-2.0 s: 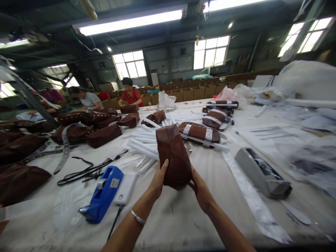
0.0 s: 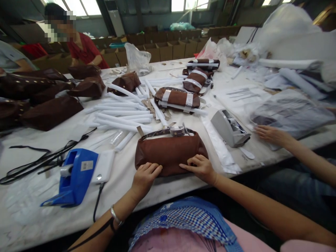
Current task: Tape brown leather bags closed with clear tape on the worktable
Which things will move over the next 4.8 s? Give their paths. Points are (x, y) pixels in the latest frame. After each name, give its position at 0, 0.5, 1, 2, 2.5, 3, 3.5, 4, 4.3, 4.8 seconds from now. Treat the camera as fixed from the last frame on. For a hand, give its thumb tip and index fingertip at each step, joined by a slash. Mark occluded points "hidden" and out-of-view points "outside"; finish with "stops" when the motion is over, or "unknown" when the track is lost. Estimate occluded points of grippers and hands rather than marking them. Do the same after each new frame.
left hand: (156, 170)/(161, 167) (174, 168)/(173, 155) (176, 169)/(177, 154) (176, 169)/(177, 154) (176, 168)/(176, 154) (177, 167)/(176, 154) (167, 148)/(166, 133) (177, 166)/(179, 152) (178, 168)/(181, 154) (164, 161)/(164, 145)
right hand: (190, 163)/(180, 164) (190, 166)/(181, 165) (177, 160)/(178, 143) (182, 154)/(183, 137) (188, 143)/(193, 124) (188, 139)/(190, 123) (180, 152)/(176, 142) (183, 157)/(176, 150) (204, 161)/(210, 149) (200, 155)/(188, 151)

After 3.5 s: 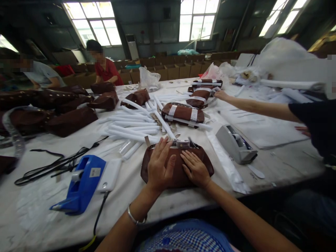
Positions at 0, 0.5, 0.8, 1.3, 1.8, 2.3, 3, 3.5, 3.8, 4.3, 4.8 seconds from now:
brown leather bag: (177, 165) (179, 168) (179, 168) (179, 164) (170, 153) (178, 169) stops
white foam tube: (164, 125) (164, 125) (164, 125) (164, 125) (164, 125) (164, 125) (164, 125) (164, 125) (164, 125) (166, 125) (168, 115)
left hand: (173, 160)/(173, 145) (182, 180)/(184, 165) (182, 182)/(186, 167) (170, 173)/(170, 157) (176, 176)/(181, 165) (177, 194)/(175, 172) (177, 178)/(177, 164) (177, 183)/(178, 168) (179, 181)/(180, 166) (174, 179)/(179, 167) (178, 195)/(182, 173)
right hand: (184, 165)/(181, 154) (188, 170)/(181, 162) (210, 176)/(216, 164) (205, 169)/(193, 165) (188, 157)/(189, 139) (174, 171)/(171, 158) (179, 171)/(175, 158) (180, 172)/(177, 159) (181, 171)/(177, 158) (173, 134)/(173, 129) (192, 136)/(189, 126)

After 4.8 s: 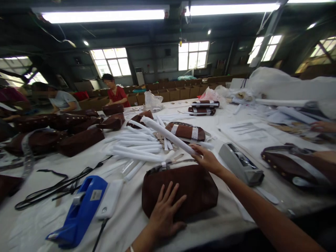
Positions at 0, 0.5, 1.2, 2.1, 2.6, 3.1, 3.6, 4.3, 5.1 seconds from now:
brown leather bag: (180, 189) (177, 188) (177, 188) (176, 189) (173, 190) (170, 190) (164, 180) (163, 176) (170, 182)
white foam tube: (169, 135) (198, 242) (197, 211) (217, 200) (218, 195) (213, 188) (177, 180) (170, 176) (186, 188)
translucent white plastic strip: hidden hidden hidden hidden hidden hidden (227, 174) (217, 189) (205, 220)
left hand: (182, 224)/(185, 196) (175, 205)/(186, 192) (173, 213)/(186, 195) (180, 210)/(194, 198) (176, 209)/(191, 197) (176, 205)/(182, 191) (162, 193)/(165, 178) (162, 188)/(161, 172) (165, 198)/(175, 185)
right hand: (193, 155)/(189, 145) (240, 224)/(227, 217) (215, 210)/(210, 202) (221, 209)/(217, 205) (209, 195)/(208, 192) (204, 189)/(204, 187) (231, 185)/(227, 176) (219, 213)/(216, 209) (191, 183)/(189, 181)

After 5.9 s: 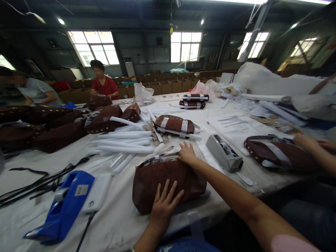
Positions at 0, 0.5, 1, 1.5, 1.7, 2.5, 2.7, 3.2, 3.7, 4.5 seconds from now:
white foam tube: (152, 195) (136, 207) stops
translucent white plastic strip: (193, 217) (192, 214) (192, 211) (192, 209) (192, 209) (177, 158) (178, 159) (187, 180) (184, 174) (184, 173)

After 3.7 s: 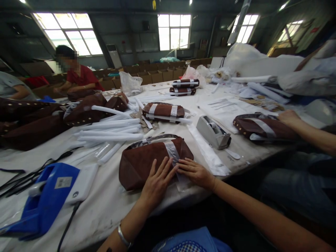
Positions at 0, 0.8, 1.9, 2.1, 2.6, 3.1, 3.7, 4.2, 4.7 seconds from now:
left hand: (165, 178)/(176, 165) (169, 179)/(178, 167) (175, 173)/(178, 170) (175, 173)/(178, 169) (176, 172)/(178, 169) (175, 176)/(179, 173) (169, 177)/(178, 168) (171, 180)/(179, 165) (178, 176)/(180, 163)
right hand: (186, 172)/(176, 170) (180, 174)/(177, 165) (197, 200)/(184, 195) (192, 196)/(182, 193) (193, 200)/(183, 200) (187, 166)/(179, 166) (172, 155)/(175, 155) (172, 150)/(176, 146) (171, 150)/(176, 146)

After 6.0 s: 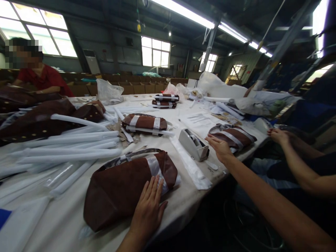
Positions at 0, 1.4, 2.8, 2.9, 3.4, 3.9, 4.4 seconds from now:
brown leather bag: (130, 188) (127, 189) (134, 186) (134, 186) (137, 183) (138, 184) (135, 181)
white foam tube: (87, 232) (87, 232) (87, 232) (87, 232) (87, 232) (139, 197) (175, 173)
translucent white plastic strip: (155, 170) (155, 172) (155, 170) (155, 168) (161, 183) (153, 171) (153, 172)
left hand: (164, 199)/(164, 180) (165, 199)/(163, 180) (165, 201)/(162, 180) (164, 201)/(162, 180) (142, 210)/(148, 192) (100, 232)/(118, 207) (109, 229)/(112, 207)
right hand: (204, 139)/(205, 139) (218, 161)/(217, 158) (151, 154)/(154, 148) (150, 145)/(152, 142) (142, 167)/(139, 158) (147, 189)/(150, 197) (145, 197)/(140, 194)

